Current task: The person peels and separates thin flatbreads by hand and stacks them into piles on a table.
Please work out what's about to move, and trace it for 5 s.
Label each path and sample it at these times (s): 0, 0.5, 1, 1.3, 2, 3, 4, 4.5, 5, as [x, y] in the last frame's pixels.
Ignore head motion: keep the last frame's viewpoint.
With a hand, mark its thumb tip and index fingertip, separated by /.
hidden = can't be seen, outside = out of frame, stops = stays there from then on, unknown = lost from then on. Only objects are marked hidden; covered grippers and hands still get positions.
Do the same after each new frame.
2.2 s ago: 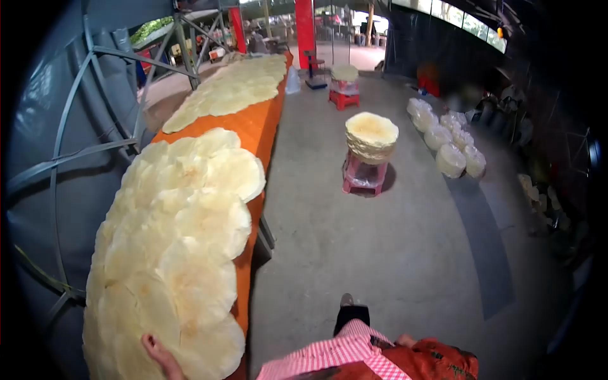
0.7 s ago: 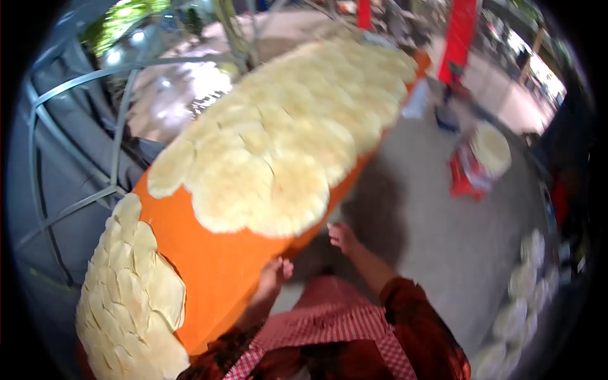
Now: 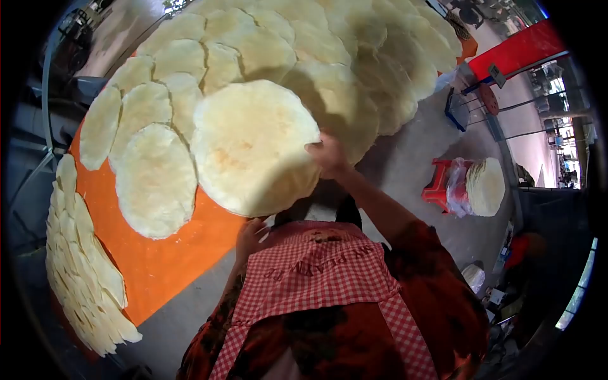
stack of thin round flatbreads: [257, 147] [277, 133] [315, 113] [362, 85] [388, 64] [440, 31] [464, 34] [423, 11] [425, 29]
left hand: [260, 228]/[259, 221] [298, 187]/[299, 184] [341, 157]/[346, 157] [383, 117]/[385, 118] [422, 88]/[419, 90] [456, 56]/[455, 58] [461, 41]/[461, 41] [427, 11]/[429, 7] [418, 39]/[419, 34]
right hand: [304, 147]/[307, 140] [346, 99]/[343, 100] [365, 70]/[361, 67] [402, 63]/[401, 59] [421, 44]/[415, 41] [466, 24]/[460, 22] [486, 36]/[482, 32] [456, 11]/[449, 7] [445, 45]/[437, 31]

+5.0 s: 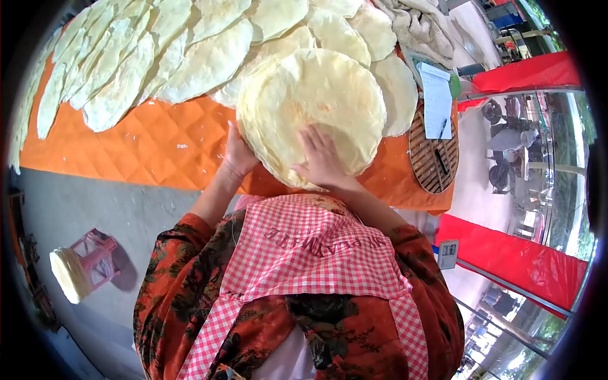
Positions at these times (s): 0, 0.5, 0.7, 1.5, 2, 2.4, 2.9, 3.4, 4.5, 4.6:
stack of thin round flatbreads: [312, 117] [312, 116] [313, 118] [314, 119] [314, 119] [310, 119] [309, 116] [297, 125] stops
bunch of pale round flatbreads: hidden hidden hidden [322, 110] [425, 63] [418, 57] [321, 109] [335, 97] [334, 98] [338, 91]
left hand: [233, 121]/[263, 115] [262, 144]/[258, 138] [265, 141]/[264, 135] [291, 139]/[288, 131] [286, 138]/[283, 135] [280, 134]/[282, 132] [282, 140]/[287, 141] [279, 143]/[275, 132] [288, 144]/[289, 139] [286, 144]/[287, 139]
right hand: [296, 162]/[302, 130] [298, 169]/[299, 137] [299, 172]/[303, 137] [298, 152]/[303, 133] [478, 53]/[482, 50] [397, 91]/[391, 81] [291, 143]/[289, 129] [359, 107]/[358, 108] [330, 141]/[328, 137] [345, 126]/[340, 117]

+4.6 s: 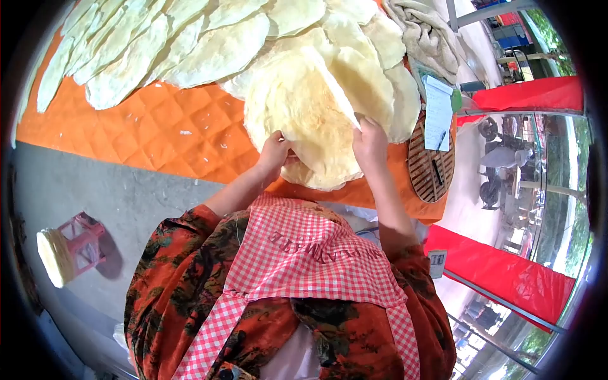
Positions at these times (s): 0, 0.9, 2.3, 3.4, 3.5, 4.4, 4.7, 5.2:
stack of thin round flatbreads: [304, 122] [317, 121] [318, 121] [322, 120] [322, 122] [318, 125] [308, 125] [312, 127]
bunch of pale round flatbreads: [351, 93] [336, 108] [336, 108] [340, 109] [348, 104] [337, 99] [336, 104] [332, 108]
left hand: [293, 140]/[294, 135] [298, 136]/[298, 131] [295, 135]/[297, 130] [298, 142]/[296, 138] [295, 143]/[292, 138] [296, 143]/[297, 139] [304, 144]/[309, 139] [271, 121]/[266, 110]
right hand: [356, 127]/[351, 118] [312, 161]/[320, 136] [319, 147]/[319, 136] [320, 146]/[316, 138] [340, 133]/[336, 128] [334, 144]/[325, 136] [318, 157]/[324, 139] [327, 151]/[323, 146]

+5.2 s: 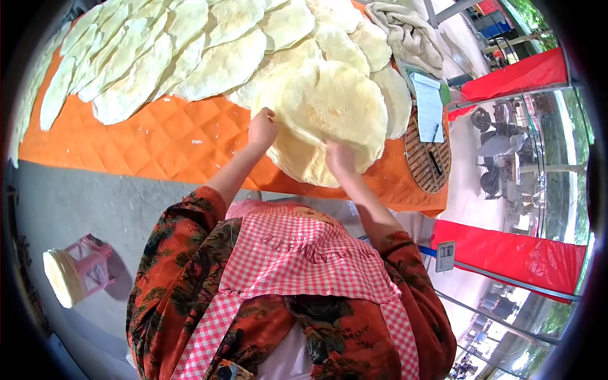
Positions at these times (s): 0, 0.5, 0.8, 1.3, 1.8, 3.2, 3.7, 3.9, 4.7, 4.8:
bunch of pale round flatbreads: [332, 109] [334, 109] [337, 109] [328, 115] [330, 115] [439, 46] [344, 109] [333, 116] stops
left hand: [278, 125]/[271, 116] [276, 128]/[268, 121] [285, 139]/[280, 133] [291, 158]/[289, 146] [295, 153]/[293, 143] [296, 152]/[292, 149] [292, 152]/[291, 147] [294, 153]/[297, 147] [301, 148]/[306, 145] [302, 147]/[307, 144]
right hand: [330, 149]/[326, 145] [326, 144]/[329, 145] [329, 144]/[329, 143] [324, 151]/[318, 140] [308, 164]/[313, 143] [481, 36]/[478, 30] [331, 149]/[327, 141] [315, 164]/[313, 147] [310, 163]/[313, 141] [310, 161]/[310, 143]

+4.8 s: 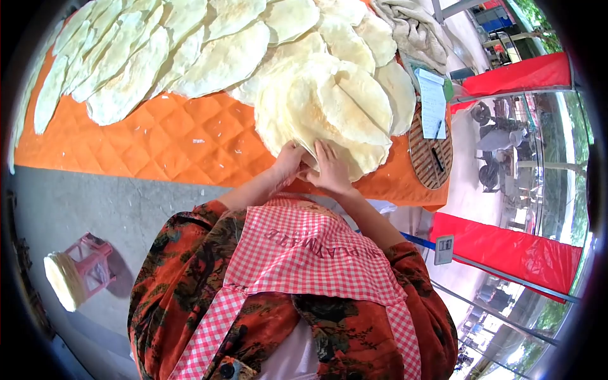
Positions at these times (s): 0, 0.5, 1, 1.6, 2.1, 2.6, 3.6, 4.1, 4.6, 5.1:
stack of thin round flatbreads: [318, 122] [316, 128] [321, 121] [314, 127] [321, 129] [325, 121] [330, 131] stops
bunch of pale round flatbreads: [338, 112] [356, 93] [334, 108] [352, 99] [336, 101] [425, 42] [337, 121] [388, 86] [322, 121] [326, 122]
left hand: [309, 147]/[313, 143] [273, 119]/[264, 107] [287, 127]/[288, 125] [298, 147]/[294, 129] [280, 132]/[271, 115] [281, 133]/[272, 114] [283, 136]/[287, 135] [296, 129]/[295, 123] [281, 135]/[281, 129] [281, 139]/[278, 127]
right hand: [317, 161]/[318, 143] [349, 137]/[341, 128] [319, 150]/[316, 140] [375, 101]/[377, 99] [339, 136]/[337, 130] [441, 94]/[437, 84] [322, 172]/[323, 158] [427, 83]/[426, 71] [372, 127]/[366, 125] [378, 130]/[372, 129]

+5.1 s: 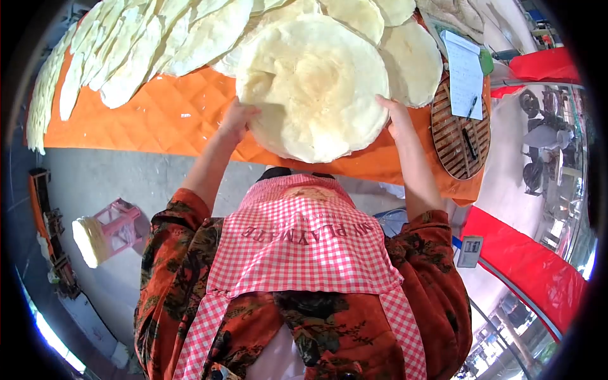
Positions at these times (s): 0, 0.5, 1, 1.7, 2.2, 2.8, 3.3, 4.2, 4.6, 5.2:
stack of thin round flatbreads: [245, 97] [245, 97] [245, 97] [245, 97] [260, 96] [270, 98] [269, 121] [297, 114] [328, 110] [330, 110]
bunch of pale round flatbreads: [313, 88] [314, 86] [185, 89] stops
thin round flatbread: hidden hidden [304, 79] [304, 79] [307, 83] [314, 83] [317, 105] [324, 103] [328, 103] [413, 72]
left hand: [257, 109]/[258, 96] [255, 108]/[249, 91] [141, 120]/[140, 108] [240, 135]/[241, 125] [254, 118]/[260, 119] [256, 114]/[263, 113] [263, 123]/[279, 121] [278, 137]/[274, 116] [291, 146]/[289, 134] [277, 143]/[284, 136]
right hand: [377, 96]/[374, 96] [372, 96]/[377, 81] [223, 78]/[235, 62] [276, 141]/[274, 119] [273, 134]/[271, 112] [283, 130]/[283, 116] [301, 172]/[304, 149] [300, 150]/[301, 131] [308, 142]/[304, 137] [407, 23]/[395, 27]

